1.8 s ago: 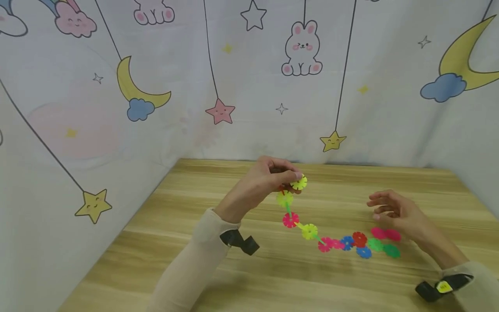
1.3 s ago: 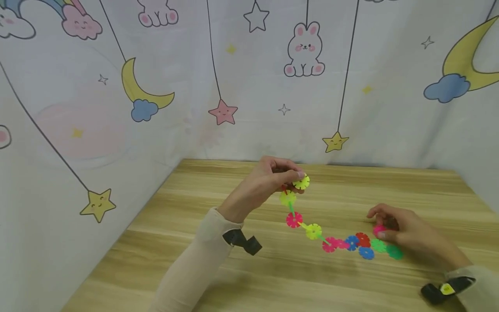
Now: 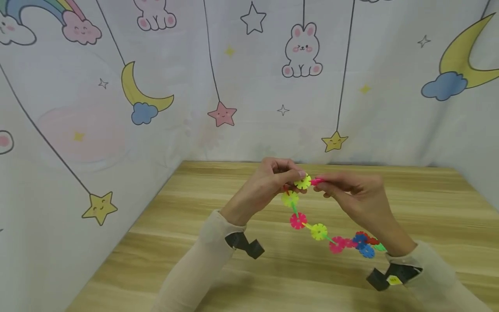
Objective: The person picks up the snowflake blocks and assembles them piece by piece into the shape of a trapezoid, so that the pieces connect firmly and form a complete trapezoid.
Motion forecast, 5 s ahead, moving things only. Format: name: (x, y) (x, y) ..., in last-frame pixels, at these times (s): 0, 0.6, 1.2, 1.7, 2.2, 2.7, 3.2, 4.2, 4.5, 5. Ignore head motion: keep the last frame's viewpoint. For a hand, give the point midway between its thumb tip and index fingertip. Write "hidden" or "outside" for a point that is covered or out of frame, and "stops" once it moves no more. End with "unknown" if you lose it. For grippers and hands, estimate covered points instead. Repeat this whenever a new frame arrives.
multicolored snowflake block chain: (299, 220) (299, 224) (293, 229) (295, 228) (296, 227) (296, 226) (298, 225) (301, 223) (299, 224) (295, 227)
pink snowflake block: (317, 182) (316, 186) (315, 190) (317, 191) (318, 190) (316, 188) (318, 187) (317, 185) (316, 185) (311, 196)
red snowflake block: (362, 236) (362, 236) (362, 236) (362, 236) (362, 236) (362, 233) (347, 199) (330, 186) (327, 186) (324, 189)
left hand: (299, 178) (303, 183) (307, 182) (309, 185) (309, 183) (307, 182) (308, 185) stops
right hand: (315, 185) (312, 190) (308, 191) (346, 211) (347, 230) (350, 228) (340, 199) (323, 185) (320, 186) (318, 186)

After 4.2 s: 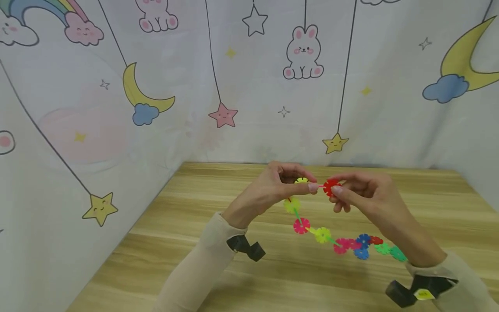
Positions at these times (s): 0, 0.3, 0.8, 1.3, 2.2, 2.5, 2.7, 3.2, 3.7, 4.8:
multicolored snowflake block chain: (302, 225) (300, 226) (296, 228) (298, 246) (300, 245) (300, 245) (300, 246) (301, 247) (302, 246) (308, 243)
pink snowflake block: (319, 186) (318, 187) (313, 197) (308, 207) (307, 204) stops
red snowflake block: (331, 188) (328, 188) (326, 190) (320, 205) (318, 200) stops
pink snowflake block: (398, 237) (398, 237) (398, 237) (398, 237) (398, 237) (397, 235) (394, 234) (356, 209) (333, 194) (334, 196)
left hand: (309, 186) (308, 186) (310, 189) (311, 198) (310, 196) stops
right hand: (324, 186) (322, 188) (319, 188) (313, 191) (385, 220) (381, 226) (377, 223) (347, 206) (329, 191) (328, 195)

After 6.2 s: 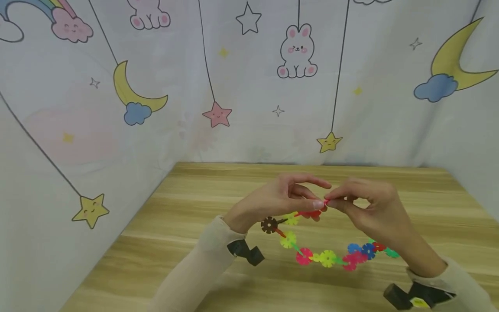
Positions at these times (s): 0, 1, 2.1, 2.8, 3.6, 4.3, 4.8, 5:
multicolored snowflake block chain: (304, 257) (303, 263) (303, 262) (303, 260) (300, 257) (299, 268) stops
pink snowflake block: hidden (302, 218) (302, 218) hidden hidden (295, 231) stops
red snowflake block: (313, 212) (314, 218) (314, 218) (313, 217) (310, 225) (306, 225) stops
pink snowflake block: (325, 204) (327, 209) (328, 209) (328, 208) (328, 216) (319, 218) stops
blue snowflake block: (354, 249) (354, 249) (346, 213) (341, 203) (338, 213) (331, 213) (324, 211) (326, 213)
right hand: (324, 204) (342, 245) (336, 212) (333, 200) (329, 211) (325, 201) (343, 194) (360, 206)

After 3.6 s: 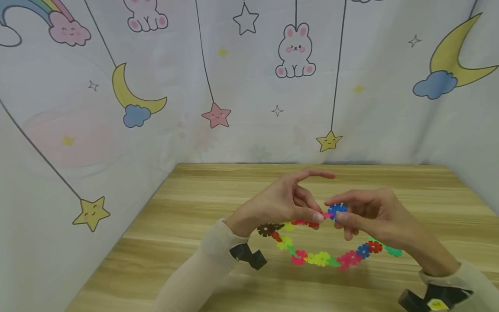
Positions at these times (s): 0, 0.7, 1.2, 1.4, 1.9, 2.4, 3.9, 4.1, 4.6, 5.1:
multicolored snowflake block chain: (300, 257) (299, 269) (298, 267) (299, 266) (299, 268) (300, 270) (298, 265) (299, 263) (304, 263) (307, 265)
pink snowflake block: hidden (295, 231) (291, 230) (292, 230) (292, 230) (292, 231) (287, 229) (285, 228) (289, 228) (291, 227)
red snowflake block: (310, 224) (306, 225) (303, 223) (303, 224) (303, 224) (303, 224) (299, 223) (297, 222) (300, 223) (302, 220)
pink snowflake block: (327, 216) (319, 218) (314, 217) (315, 218) (315, 217) (315, 216) (311, 215) (310, 215) (313, 215) (314, 211)
blue snowflake block: (338, 212) (330, 213) (324, 211) (326, 213) (325, 212) (326, 211) (321, 212) (321, 212) (323, 214) (325, 209)
light green snowflake block: (375, 243) (375, 243) (375, 243) (375, 243) (375, 240) (366, 226) (332, 207) (332, 208) (335, 209) (333, 203)
right hand: (328, 211) (325, 201) (342, 193) (360, 205) (363, 234) (358, 219) (332, 205) (332, 207) (334, 207) (332, 201)

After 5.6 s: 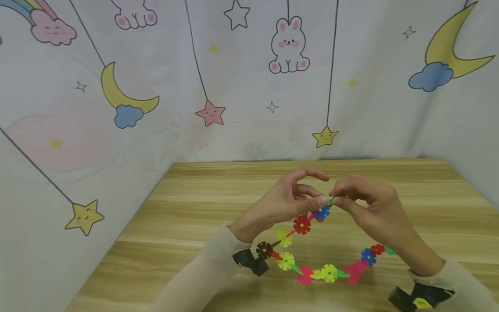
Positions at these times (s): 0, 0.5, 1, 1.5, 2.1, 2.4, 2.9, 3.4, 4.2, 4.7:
multicolored snowflake block chain: (306, 276) (307, 272) (310, 271) (309, 272) (307, 271) (308, 271) (297, 268) (290, 268) (311, 266) (317, 237)
pink snowflake block: (292, 232) (291, 230) (293, 231) (292, 230) (291, 230) (291, 229) (285, 227) (284, 230) (291, 230) (284, 209)
red snowflake block: (302, 224) (301, 222) (303, 223) (302, 222) (301, 222) (301, 221) (296, 220) (295, 227) (298, 220) (288, 197)
pink snowflake block: (311, 217) (310, 214) (311, 215) (310, 214) (311, 212) (309, 212) (306, 212) (305, 220) (306, 210) (289, 184)
blue snowflake block: (321, 211) (319, 208) (320, 209) (319, 208) (319, 208) (319, 207) (316, 207) (315, 217) (314, 203) (293, 174)
light green snowflake block: (330, 200) (329, 196) (329, 196) (327, 196) (327, 196) (327, 195) (327, 194) (325, 208) (319, 190) (294, 160)
teal green snowflake block: (391, 250) (391, 250) (391, 250) (393, 248) (379, 226) (348, 192) (335, 189) (332, 202) (325, 181) (293, 150)
left hand: (320, 188) (319, 187) (323, 191) (322, 191) (322, 191) (321, 193) (320, 195) (320, 205) (319, 179) (290, 150)
right hand: (327, 199) (347, 186) (378, 230) (379, 242) (368, 220) (342, 190) (331, 185) (326, 195) (356, 180) (355, 176)

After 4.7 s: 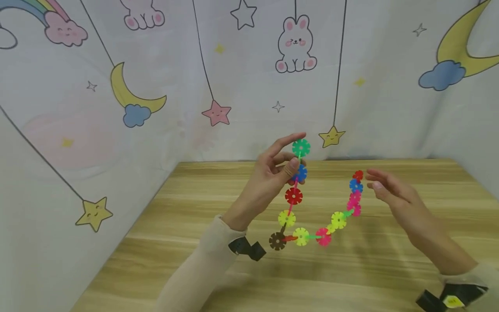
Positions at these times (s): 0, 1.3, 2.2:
multicolored snowflake block chain: (324, 237) (333, 234) (342, 237)
pink snowflake block: (290, 209) (297, 218) (304, 223)
red snowflake block: (294, 196) (299, 205) (305, 209)
pink snowflake block: (296, 183) (300, 192) (304, 196)
blue snowflake block: (299, 173) (301, 180) (304, 184)
light green snowflake block: (301, 159) (301, 167) (303, 171)
teal green snowflake block: (301, 147) (299, 155) (299, 160)
left hand: (297, 149) (292, 150) (296, 159)
right hand: (362, 176) (309, 167) (307, 170)

